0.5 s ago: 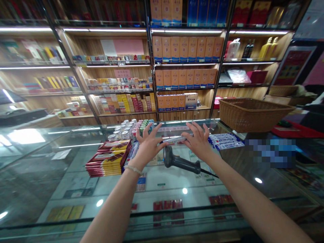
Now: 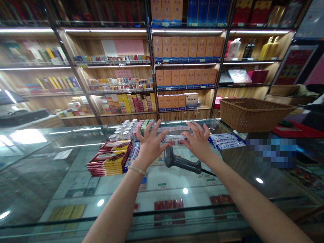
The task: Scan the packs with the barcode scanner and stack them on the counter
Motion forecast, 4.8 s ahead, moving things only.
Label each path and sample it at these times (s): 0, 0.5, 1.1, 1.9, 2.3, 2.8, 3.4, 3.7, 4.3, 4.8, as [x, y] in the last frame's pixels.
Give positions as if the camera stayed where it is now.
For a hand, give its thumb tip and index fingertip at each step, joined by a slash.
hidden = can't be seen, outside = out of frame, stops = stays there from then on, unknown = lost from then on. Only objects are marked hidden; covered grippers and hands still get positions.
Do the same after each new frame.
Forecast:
dark gray barcode scanner: [181, 163] [181, 163] [181, 163] [176, 159] [187, 141] [190, 142] [189, 146] [190, 145] [185, 148] [182, 154]
long blue and white candy pack: [173, 138] [172, 138] [169, 133] [168, 133] [164, 132] [166, 131] stops
left hand: [168, 144]/[168, 133] [164, 142]/[166, 138] [156, 139]/[157, 134] stops
right hand: [183, 139]/[183, 135] [180, 140]/[179, 134] [168, 169]/[172, 141] [176, 167]/[177, 158] [186, 149]/[183, 141] [186, 151]/[185, 148] [187, 154]/[185, 145] [187, 153]/[186, 145] [185, 155]/[183, 144] [183, 159]/[181, 149]

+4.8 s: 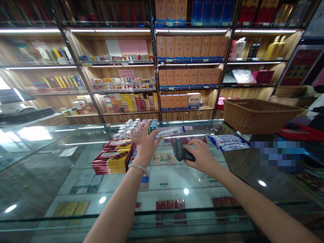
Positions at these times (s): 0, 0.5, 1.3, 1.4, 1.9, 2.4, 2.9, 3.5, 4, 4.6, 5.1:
long blue and white candy pack: [171, 132] [171, 132] [178, 137] [179, 137] [179, 137] [180, 138] [181, 138] [181, 136] [191, 135] [225, 132] [233, 138]
left hand: [159, 138]/[159, 134] [160, 137]/[160, 134] [170, 141]/[170, 136] [171, 142]/[171, 137] [171, 141]/[171, 138] [172, 140]/[171, 141] [175, 145]/[173, 135] [169, 140]/[170, 136] [178, 138]/[178, 135] [213, 136]/[212, 133] [224, 142]/[222, 138]
right hand: [186, 159]/[183, 149] [184, 157]/[185, 146] [188, 138]/[188, 135] [189, 137]/[188, 135] [189, 136]/[190, 137] [188, 140]/[187, 134] [189, 138]/[188, 134] [191, 136]/[192, 132] [202, 135]/[202, 131] [237, 133]/[236, 129] [244, 140]/[242, 135]

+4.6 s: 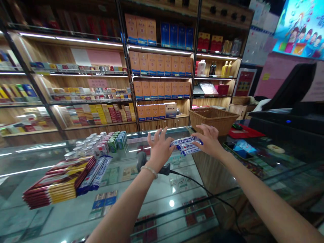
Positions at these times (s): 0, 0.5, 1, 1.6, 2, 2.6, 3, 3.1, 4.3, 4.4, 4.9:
long blue and white candy pack: [185, 141] [195, 145] [194, 147] [195, 148] [195, 149] [195, 149] stops
left hand: [174, 146]/[173, 143] [186, 150]/[185, 147] [186, 154]/[187, 151] [187, 155]/[187, 151] [188, 155]/[188, 148] [190, 158]/[190, 156] [191, 158]/[189, 155] [191, 158]/[189, 154] [193, 158]/[186, 145] [193, 158]/[186, 145] [185, 149]/[179, 137]
right hand: [194, 141]/[193, 137] [202, 145]/[201, 142] [203, 149]/[201, 146] [205, 151]/[201, 147] [205, 152]/[201, 145] [205, 153]/[204, 153] [203, 154]/[202, 152] [202, 154]/[201, 151] [200, 155]/[197, 144] [200, 155]/[197, 144] [192, 147]/[190, 138]

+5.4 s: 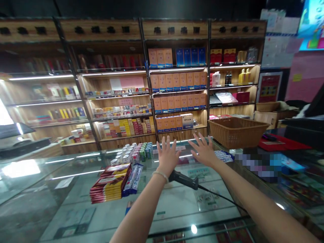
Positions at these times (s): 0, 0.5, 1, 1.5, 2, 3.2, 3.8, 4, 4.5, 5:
long blue and white candy pack: [132, 178] [132, 178] [132, 178] [132, 178] [132, 178] [132, 178] [136, 176] [137, 174] [141, 171] [151, 160]
left hand: [180, 151]/[176, 140] [158, 153]/[157, 145] [150, 159]/[149, 152] [134, 157]/[133, 152] [130, 172]/[128, 165] [133, 192]/[137, 182] [135, 189]/[137, 182] [136, 187]/[139, 181] [140, 177]/[141, 175] [147, 163]/[145, 164]
right hand: [191, 151]/[188, 142] [180, 152]/[178, 143] [179, 157]/[177, 148] [170, 161]/[167, 152] [149, 164]/[146, 157] [146, 172]/[140, 166] [144, 173]/[141, 170] [145, 171]/[143, 169] [150, 167]/[149, 166] [163, 158]/[164, 157]

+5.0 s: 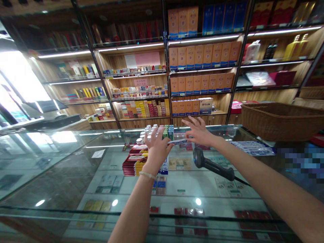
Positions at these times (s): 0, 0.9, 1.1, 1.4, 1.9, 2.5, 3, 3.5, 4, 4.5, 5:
dark gray barcode scanner: [212, 166] [212, 166] [212, 166] [212, 166] [212, 166] [212, 166] [212, 166] [212, 166] [212, 166] [206, 161] [209, 154]
long blue and white candy pack: [178, 142] [195, 143] [196, 143] [196, 144] [196, 143] [195, 144] [197, 144] [196, 144] [192, 143] [189, 142] [186, 140]
left hand: [173, 144]/[170, 144] [184, 144]/[184, 146] [184, 145]/[184, 147] [182, 144]/[182, 145] [182, 144]/[183, 144] [184, 145]/[183, 146] [184, 145]/[184, 148] [188, 150]/[187, 143] [184, 147]/[183, 144] [182, 146]/[181, 143] [179, 144]/[178, 142]
right hand: [188, 140]/[188, 139] [204, 143]/[203, 140] [205, 145]/[203, 139] [205, 145]/[203, 139] [206, 143]/[203, 142] [206, 143]/[203, 142] [204, 145]/[204, 140] [203, 146]/[203, 141] [200, 148]/[202, 131] [199, 168]/[204, 152] [206, 160]/[208, 155]

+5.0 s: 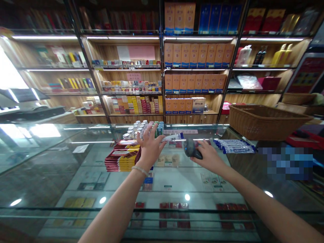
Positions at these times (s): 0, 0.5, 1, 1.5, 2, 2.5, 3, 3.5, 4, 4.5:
dark gray barcode scanner: [195, 152] [204, 146] [190, 159] [191, 158] [192, 150] [191, 154] [191, 155] [191, 156] [194, 158] [194, 158]
long blue and white candy pack: [172, 137] [171, 137] [170, 137] [170, 137] [169, 135] [170, 136] [171, 137] [171, 138] [179, 141] [184, 144]
left hand: [166, 142]/[165, 139] [165, 141]/[164, 138] [164, 141]/[163, 138] [165, 141]/[163, 138] [164, 139]/[162, 137] [164, 139]/[162, 137] [165, 140]/[164, 138] [165, 141]/[164, 139] [173, 143]/[171, 140] [178, 148]/[178, 143]
right hand: [192, 157]/[194, 153] [196, 153]/[197, 151] [185, 171]/[183, 159] [187, 169]/[187, 157] [193, 156]/[190, 146] [192, 159]/[191, 152] [191, 161]/[191, 153] [190, 162]/[190, 153] [194, 146]/[195, 137] [194, 146]/[193, 143]

